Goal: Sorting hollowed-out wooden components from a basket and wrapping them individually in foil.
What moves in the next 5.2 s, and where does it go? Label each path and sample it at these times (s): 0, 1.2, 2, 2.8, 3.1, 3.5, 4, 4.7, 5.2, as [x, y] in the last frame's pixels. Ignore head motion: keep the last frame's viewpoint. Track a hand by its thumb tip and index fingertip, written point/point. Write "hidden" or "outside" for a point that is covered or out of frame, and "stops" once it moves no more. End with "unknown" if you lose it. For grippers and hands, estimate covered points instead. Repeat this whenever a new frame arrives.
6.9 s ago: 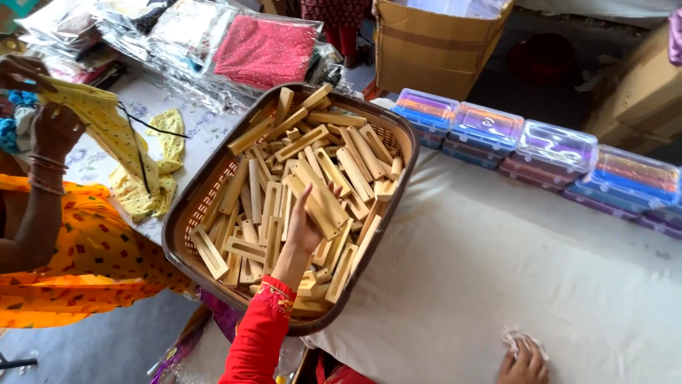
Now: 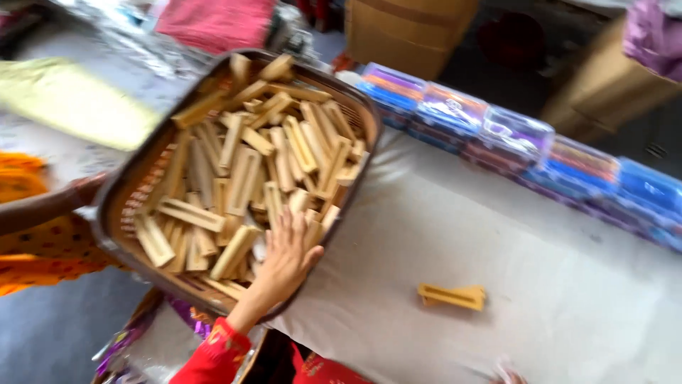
slotted wooden block: [456, 295] [438, 288] [441, 288] [463, 321] [462, 325] [465, 326] stops
slotted wooden block: [450, 298] [429, 293] [407, 267] stops
small white rag: [503, 372] [508, 380] [513, 379] [512, 354] [496, 330] [466, 340] [471, 337] [485, 343] [499, 342]
left hand: [321, 249]/[298, 212] [428, 306]/[439, 295] [430, 314]/[419, 289] [445, 329]/[445, 321] [439, 323]/[442, 326] [441, 326]/[443, 326] stops
right hand: [496, 373]/[500, 363] [503, 383]/[514, 379] [507, 383]/[521, 376] [505, 360]/[516, 345] [492, 344]/[485, 324] [465, 362]/[456, 337] [465, 355]/[465, 332] [482, 348]/[479, 335] [500, 348]/[497, 327]

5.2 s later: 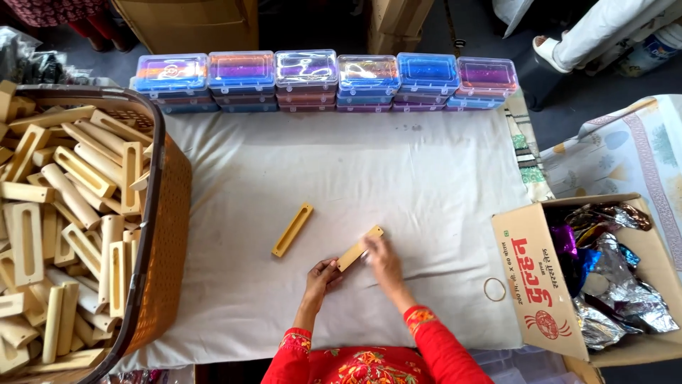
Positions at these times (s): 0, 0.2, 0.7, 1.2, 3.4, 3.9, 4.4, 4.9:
small white rag: [370, 246] [386, 243] [389, 254] [361, 250] [377, 240] [344, 249] [361, 240] [360, 243]
left hand: [334, 261]/[337, 259] [334, 264]/[335, 260] [347, 273]/[337, 250] [344, 264]/[343, 255] [398, 380]/[386, 357] [344, 271]/[332, 251] [344, 270]/[337, 256] [348, 268]/[339, 257]
right hand: [373, 251]/[363, 236] [394, 249]/[387, 234] [390, 263]/[391, 250] [369, 258]/[363, 247] [379, 246]/[376, 237] [352, 257]/[343, 244] [365, 256]/[355, 243] [361, 251]/[355, 241]

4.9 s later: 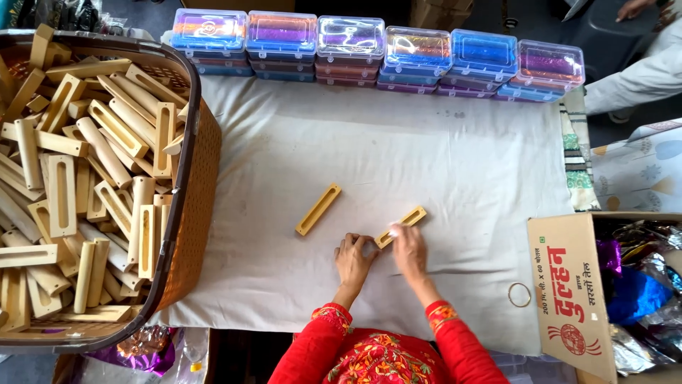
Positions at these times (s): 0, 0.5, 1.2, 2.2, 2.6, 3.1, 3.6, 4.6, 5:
small white rag: [395, 229] [393, 229] [381, 244] [403, 225] [420, 219] [390, 242] [386, 240] [409, 218] [381, 240]
left hand: [379, 253]/[371, 241] [379, 253]/[371, 237] [377, 252]/[374, 237] [372, 240]/[375, 249] stops
right hand: [395, 237]/[391, 227] [395, 237]/[393, 228] [386, 248]/[382, 239] [398, 250]/[393, 234] [413, 238]/[410, 222] [401, 243]/[399, 233] [385, 254]/[389, 239] [413, 233]/[407, 220] [392, 252]/[383, 240]

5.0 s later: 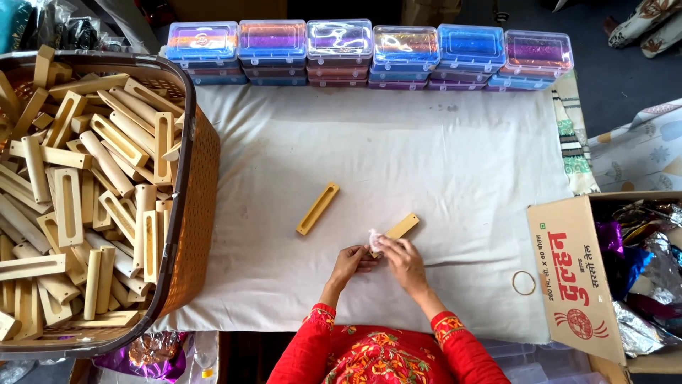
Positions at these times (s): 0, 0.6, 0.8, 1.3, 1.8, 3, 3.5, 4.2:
small white rag: [376, 240] [373, 240] [390, 228] [376, 240] [375, 243] [422, 229] [401, 231] [416, 220]
left hand: [366, 244]/[372, 250] [365, 244]/[371, 249] [366, 244]/[372, 250] [366, 244]/[373, 249] [367, 243]/[373, 248] [371, 247]/[373, 245] [375, 253]/[369, 250] [378, 252]/[370, 249]
right hand: [388, 252]/[378, 240] [377, 253]/[370, 240] [398, 243]/[387, 229] [390, 250]/[380, 239] [385, 256]/[377, 245] [419, 240]/[421, 227] [411, 247]/[400, 229] [419, 235]/[412, 220]

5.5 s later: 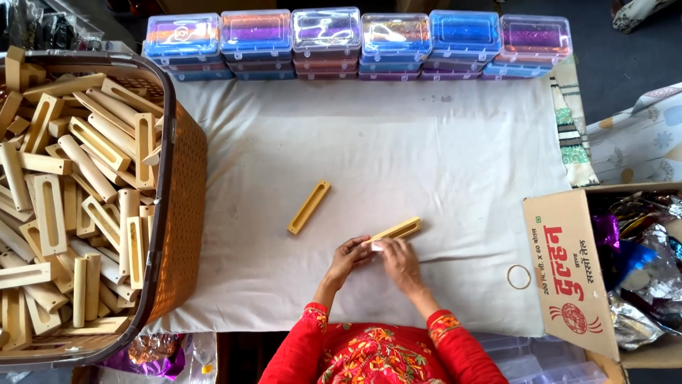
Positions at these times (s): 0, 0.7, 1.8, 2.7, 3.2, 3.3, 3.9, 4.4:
slotted wooden block: [393, 233] [388, 237] [386, 235] [392, 234] [383, 238] [389, 234] [389, 233] [373, 224]
small white rag: [378, 245] [410, 228] [406, 213] [429, 218] [404, 230] [364, 241] [376, 241] [426, 242]
left hand: [365, 246]/[368, 238] [363, 241]/[368, 241] [360, 243]/[364, 240] [362, 245]/[361, 238] [361, 248]/[355, 231] [361, 251]/[356, 230] [362, 253]/[355, 231] [350, 243]/[348, 234]
right hand: [387, 249]/[382, 239] [403, 232]/[409, 222] [409, 222]/[404, 213] [431, 228]/[428, 213] [401, 240]/[403, 225] [380, 248]/[376, 234] [386, 248]/[375, 236] [426, 246]/[425, 237]

